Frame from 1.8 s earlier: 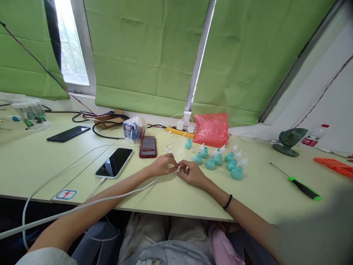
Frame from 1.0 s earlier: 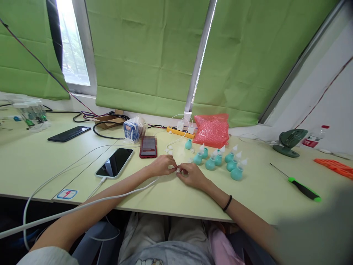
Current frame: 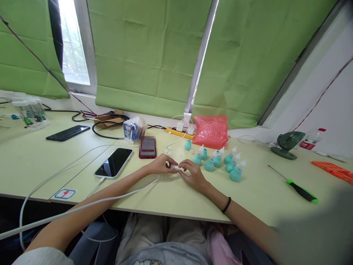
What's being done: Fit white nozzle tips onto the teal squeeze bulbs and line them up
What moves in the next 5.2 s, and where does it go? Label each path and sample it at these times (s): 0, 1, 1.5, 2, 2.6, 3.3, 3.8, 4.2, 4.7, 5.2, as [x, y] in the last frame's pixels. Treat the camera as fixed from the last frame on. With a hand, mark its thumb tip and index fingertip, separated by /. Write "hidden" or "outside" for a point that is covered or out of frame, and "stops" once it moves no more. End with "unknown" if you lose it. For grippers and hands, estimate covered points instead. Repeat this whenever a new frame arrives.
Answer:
teal squeeze bulb: [188, 146] [188, 146] [188, 146] [188, 146] [185, 143] [175, 164] [172, 164] [173, 168] [177, 173] [173, 165]
white nozzle collar: [176, 168] [176, 168] [176, 170] [176, 172] [180, 167] [181, 162] [180, 164] [179, 168] [182, 173] [180, 164]
left hand: [177, 172]/[180, 167] [177, 173]/[180, 167] [178, 172]/[180, 170] [188, 145]/[192, 138] [184, 142]/[185, 138] [179, 169]/[183, 159] [174, 168]/[176, 166] [176, 171]/[174, 170] [176, 174]/[175, 171] [177, 171]/[179, 171]
right hand: [181, 171]/[178, 169] [181, 171]/[178, 169] [178, 172]/[177, 168] [179, 175]/[177, 172] [181, 169]/[181, 166] [183, 165]/[183, 162] [182, 168]/[182, 163] [181, 171]/[177, 167] [183, 175]/[179, 173] [183, 172]/[183, 173]

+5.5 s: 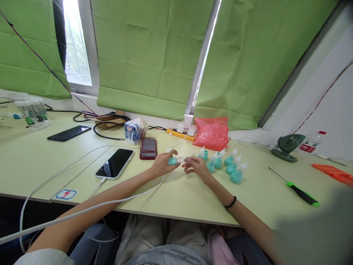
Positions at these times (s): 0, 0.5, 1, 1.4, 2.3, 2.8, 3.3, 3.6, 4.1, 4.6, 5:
teal squeeze bulb: [172, 161] [170, 157] [176, 168] [173, 162] [178, 152] [178, 157] [172, 166] [172, 167] [176, 169] [184, 141] [184, 149]
white nozzle collar: [179, 160] [176, 155] [182, 167] [178, 161] hidden hidden [178, 166] [177, 167] [180, 169] [188, 139] [185, 142]
white nozzle tip: hidden [188, 166] [188, 168] [188, 168] [190, 167] [185, 160] [182, 164] [182, 167] [183, 170] [192, 138] [187, 137]
left hand: [179, 166]/[178, 159] [175, 159]/[174, 155] [184, 172]/[181, 165] [174, 164]/[176, 160] [179, 158]/[180, 152] [186, 161]/[182, 160] [180, 170]/[179, 165] [179, 172]/[177, 170] [182, 173]/[177, 169] [191, 142]/[187, 146] [188, 145]/[185, 142]
right hand: [186, 161]/[183, 164] [192, 167]/[185, 161] [187, 168]/[186, 168] [188, 170]/[186, 166] [187, 167]/[187, 164] [185, 164]/[184, 161] [185, 167]/[182, 162] [184, 172]/[181, 165] [186, 170]/[182, 170] [186, 162]/[184, 159] [181, 169]/[180, 172]

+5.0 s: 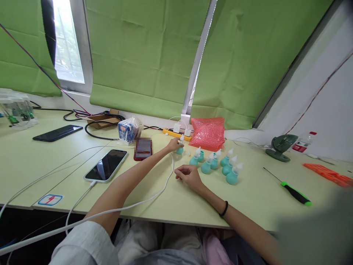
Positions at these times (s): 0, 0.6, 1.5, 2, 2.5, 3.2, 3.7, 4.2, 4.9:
left hand: [184, 146]/[182, 142] [188, 157]/[187, 152] [187, 159]/[185, 156] [170, 153]/[169, 152] [179, 161]/[180, 157] [174, 171]/[178, 166] [174, 166]/[175, 159] [174, 167]/[176, 159] [177, 169]/[179, 157]
right hand: [176, 171]/[176, 173] [176, 174]/[174, 178] [176, 174]/[175, 177] [181, 169]/[178, 169] [184, 165]/[182, 165] [178, 171]/[177, 166] [180, 172]/[177, 170] [179, 170]/[178, 164] [178, 170]/[179, 165]

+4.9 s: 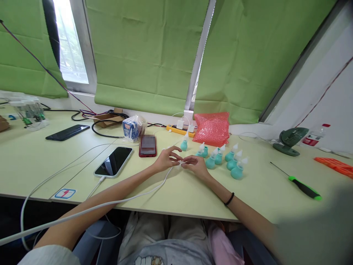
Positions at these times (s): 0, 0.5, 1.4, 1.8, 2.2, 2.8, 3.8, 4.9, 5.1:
left hand: [181, 164]/[182, 152] [180, 161]/[183, 148] [177, 161]/[184, 148] [177, 161]/[183, 148] [181, 163]/[183, 146] [181, 157]/[181, 153] [182, 169]/[183, 162] [182, 161]/[181, 158] [181, 158]/[180, 157]
right hand: [182, 165]/[183, 161] [184, 162]/[185, 160] [186, 160]/[186, 159] [186, 160]/[186, 158] [187, 159]/[188, 158] [182, 165]/[183, 160] [184, 165]/[182, 161] [188, 157]/[188, 146] [204, 135]/[203, 130]

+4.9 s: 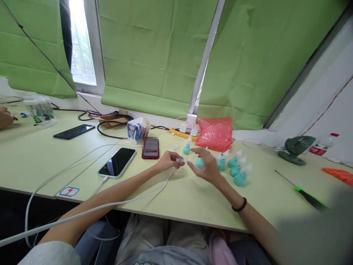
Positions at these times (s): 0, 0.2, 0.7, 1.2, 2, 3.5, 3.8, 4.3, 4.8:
teal squeeze bulb: [208, 157] [208, 157] [207, 157] [201, 130] [176, 173] [170, 167] [174, 162] [175, 160] [176, 163]
white nozzle collar: [180, 161] [179, 160] [178, 156] [174, 149] [184, 159] [181, 165] [183, 162] [183, 163] [184, 165]
left hand: [185, 164]/[184, 162] [184, 161]/[183, 160] [182, 159]/[181, 156] [175, 145]/[176, 147] [182, 157]/[186, 162] [182, 155]/[176, 162] [183, 156]/[180, 162] [182, 167]/[179, 166] [183, 170]/[181, 165]
right hand: [191, 160]/[191, 149] [208, 139]/[207, 134] [207, 155]/[208, 152] [206, 134]/[208, 134] [185, 161]/[189, 161] [184, 164]/[182, 164] [185, 164]/[186, 161] [186, 162]/[185, 165] [186, 161]/[185, 170]

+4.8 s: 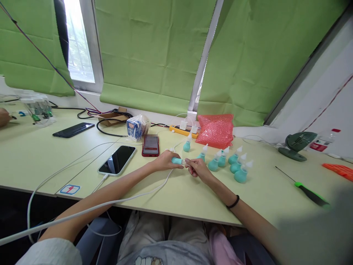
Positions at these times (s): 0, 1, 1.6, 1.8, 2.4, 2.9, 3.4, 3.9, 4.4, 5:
teal squeeze bulb: [176, 160] [173, 152] [162, 139] [163, 139] [175, 167] [174, 174] [175, 174] [178, 174] [176, 176] [181, 171]
white nozzle collar: [184, 163] [182, 151] [170, 135] [171, 135] [185, 161] [187, 167] [186, 166] [188, 166] [189, 167] [187, 171]
white nozzle tip: hidden [194, 163] [196, 161] [196, 160] [198, 158] [192, 167] [190, 163] [191, 161] [193, 163] [191, 172]
left hand: [184, 168]/[181, 163] [180, 155]/[179, 153] [167, 139]/[167, 141] [168, 140]/[168, 142] [186, 165]/[187, 164] [189, 170]/[190, 170] [189, 167]/[189, 169] [190, 164]/[191, 169] [190, 163]/[190, 170] [189, 176]/[185, 172]
right hand: [186, 159]/[186, 167] [194, 165]/[192, 157] [170, 152]/[166, 144] [169, 153]/[166, 149] [198, 161]/[197, 160] [191, 170]/[190, 167] [192, 165]/[188, 165] [193, 162]/[187, 156] [193, 167]/[188, 162] [193, 176]/[190, 173]

